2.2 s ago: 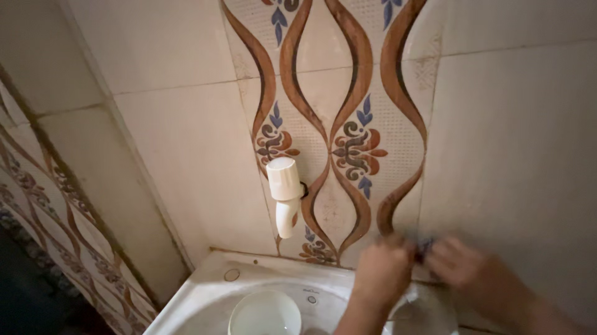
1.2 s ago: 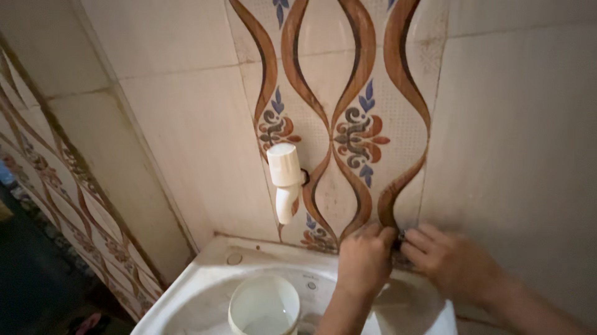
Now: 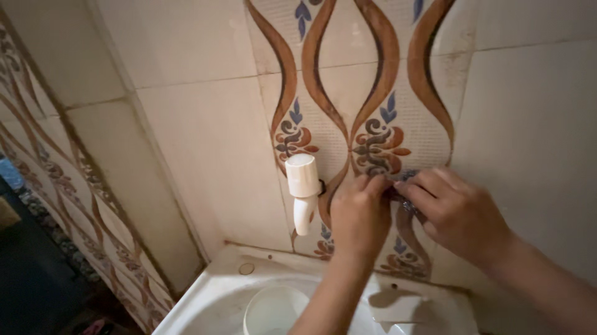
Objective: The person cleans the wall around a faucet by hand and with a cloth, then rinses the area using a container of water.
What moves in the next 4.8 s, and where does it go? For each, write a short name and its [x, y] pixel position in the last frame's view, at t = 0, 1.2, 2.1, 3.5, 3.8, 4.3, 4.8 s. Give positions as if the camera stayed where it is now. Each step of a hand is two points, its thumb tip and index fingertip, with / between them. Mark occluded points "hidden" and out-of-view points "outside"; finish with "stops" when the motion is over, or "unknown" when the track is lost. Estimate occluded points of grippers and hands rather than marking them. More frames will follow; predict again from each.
dark blue patterned cloth: [403, 190] [393, 262] [403, 290] [396, 268] [415, 273] [369, 265] [365, 265]
left hand: [387, 189]/[389, 184] [374, 268]/[378, 267] [398, 321]/[385, 287] [381, 268]/[383, 270] [400, 280]/[400, 283] [361, 269]/[357, 270] [353, 265]/[351, 269]
right hand: [426, 208]/[400, 183] [413, 286]/[396, 268] [407, 304]/[404, 280] [411, 290]/[397, 274] [437, 296]/[414, 276] [383, 292]/[365, 278] [379, 291]/[364, 276]

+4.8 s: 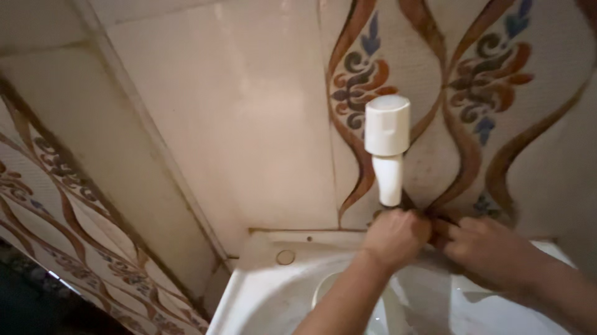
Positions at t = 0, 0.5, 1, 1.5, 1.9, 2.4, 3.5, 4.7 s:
dark blue patterned cloth: [433, 230] [324, 230] [389, 227] [308, 224] [418, 231] [293, 231] [318, 227] [324, 232]
left hand: [418, 233]/[414, 236] [313, 234]/[313, 234] [378, 233]/[377, 233] [294, 244]/[296, 235] [402, 235]/[399, 240] [284, 237]/[286, 237] [309, 231]/[308, 232] [318, 242]/[321, 232]
right hand: [459, 257]/[433, 243] [338, 244]/[329, 239] [398, 244]/[387, 234] [317, 240]/[308, 234] [454, 255]/[430, 243] [309, 245]/[303, 240] [327, 241]/[324, 237] [335, 248]/[327, 244]

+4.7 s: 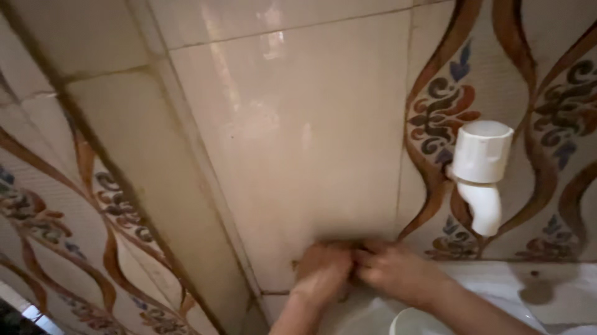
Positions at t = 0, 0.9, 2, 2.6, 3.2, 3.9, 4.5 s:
dark blue patterned cloth: [354, 261] [390, 255] [505, 255] [511, 257] [330, 262] [449, 244] [546, 278]
left hand: [348, 272]/[349, 261] [377, 255]/[374, 260] [478, 260]/[475, 266] [489, 265]/[484, 267] [318, 273]/[318, 270] [431, 259]/[428, 267] [524, 282]/[514, 271]
right hand: [372, 278]/[362, 274] [403, 268]/[398, 262] [530, 281]/[507, 272] [535, 287]/[525, 280] [345, 278]/[334, 273] [478, 279]/[451, 264] [566, 294]/[554, 275]

